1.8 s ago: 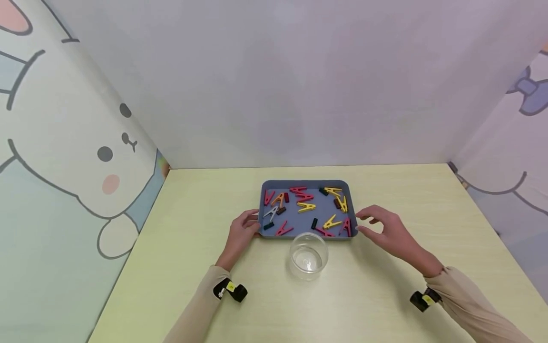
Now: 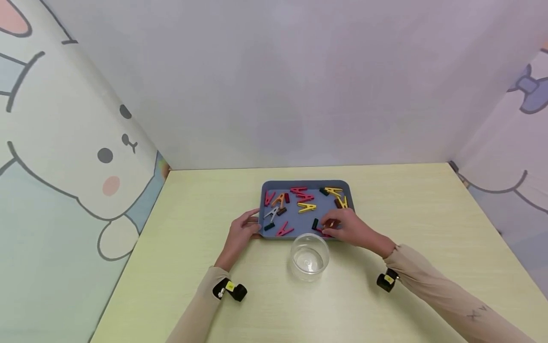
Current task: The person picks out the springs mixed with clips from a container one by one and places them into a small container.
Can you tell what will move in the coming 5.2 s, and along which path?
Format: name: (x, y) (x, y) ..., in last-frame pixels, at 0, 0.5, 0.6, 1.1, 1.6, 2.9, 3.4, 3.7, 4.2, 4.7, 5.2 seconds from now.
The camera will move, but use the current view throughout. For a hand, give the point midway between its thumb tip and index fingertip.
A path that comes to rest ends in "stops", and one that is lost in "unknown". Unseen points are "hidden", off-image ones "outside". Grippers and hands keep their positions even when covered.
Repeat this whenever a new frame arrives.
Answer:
brown coil spring: hidden hidden hidden hidden hidden hidden (310, 226) (311, 227) (314, 223) (317, 221) (319, 217)
right hand: (323, 233) (317, 236) (316, 236) (314, 238) (311, 238) (311, 233) (314, 231) (315, 230) (319, 226) (323, 224) (326, 220)

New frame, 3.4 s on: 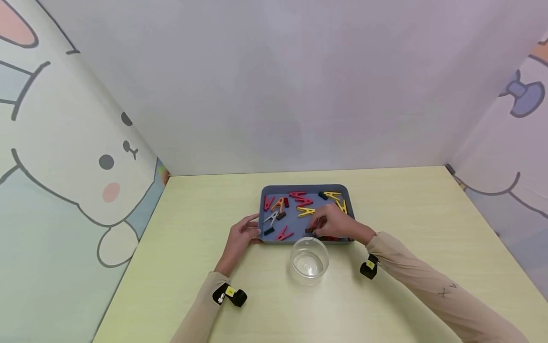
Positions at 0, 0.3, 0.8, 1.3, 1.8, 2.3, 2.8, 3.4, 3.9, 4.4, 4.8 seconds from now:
brown coil spring: (309, 230) (310, 230) (313, 227) (316, 225) (318, 220) (323, 217) (325, 219) (325, 227) (324, 235) (323, 240) (321, 244)
right hand: (313, 235) (315, 234) (319, 229) (322, 227) (325, 223) (331, 221) (333, 222) (334, 229) (333, 237) (331, 242) (329, 245)

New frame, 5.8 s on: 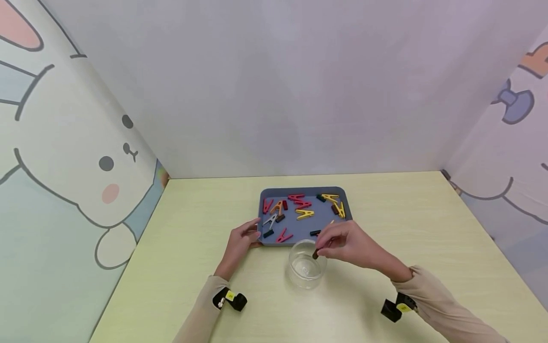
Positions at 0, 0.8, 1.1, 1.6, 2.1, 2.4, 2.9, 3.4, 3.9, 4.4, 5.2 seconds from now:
right hand: (320, 255) (316, 258) (316, 256) (321, 249) (321, 245) (322, 243) (324, 238) (326, 234) stops

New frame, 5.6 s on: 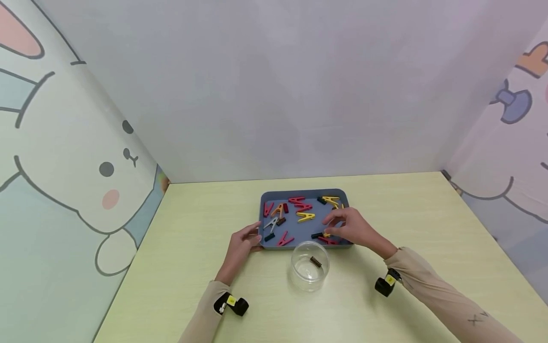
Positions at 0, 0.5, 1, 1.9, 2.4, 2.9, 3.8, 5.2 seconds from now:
black coil spring: (317, 235) (317, 235) (317, 235) (317, 235) (317, 235) (316, 235) (319, 232) (326, 227)

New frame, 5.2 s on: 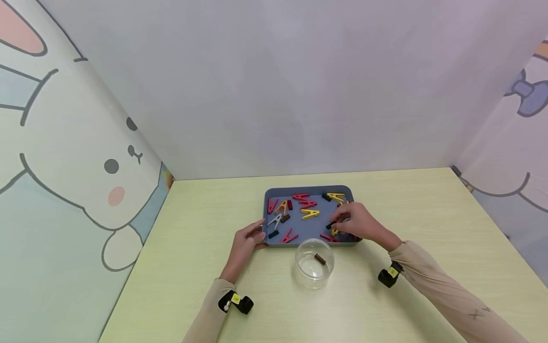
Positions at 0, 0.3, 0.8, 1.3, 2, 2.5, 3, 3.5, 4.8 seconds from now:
black coil spring: (330, 225) (331, 225) (333, 224) (331, 223) (328, 224) (324, 230) (319, 236) (312, 243) (315, 267)
right hand: (333, 227) (335, 227) (336, 227) (336, 227) (335, 229) (331, 234) (325, 241) (318, 247) (312, 260)

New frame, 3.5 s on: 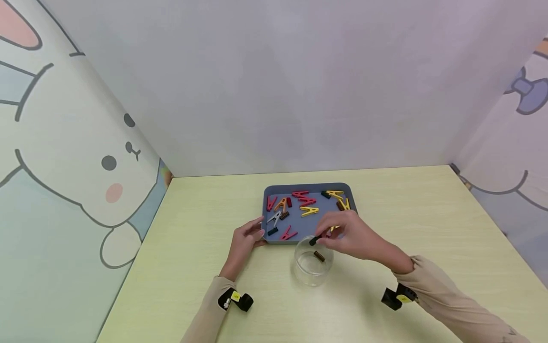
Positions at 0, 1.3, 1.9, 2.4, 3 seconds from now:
black coil spring: (313, 240) (316, 265) stops
right hand: (318, 245) (311, 257) (315, 247) (320, 237) (325, 224)

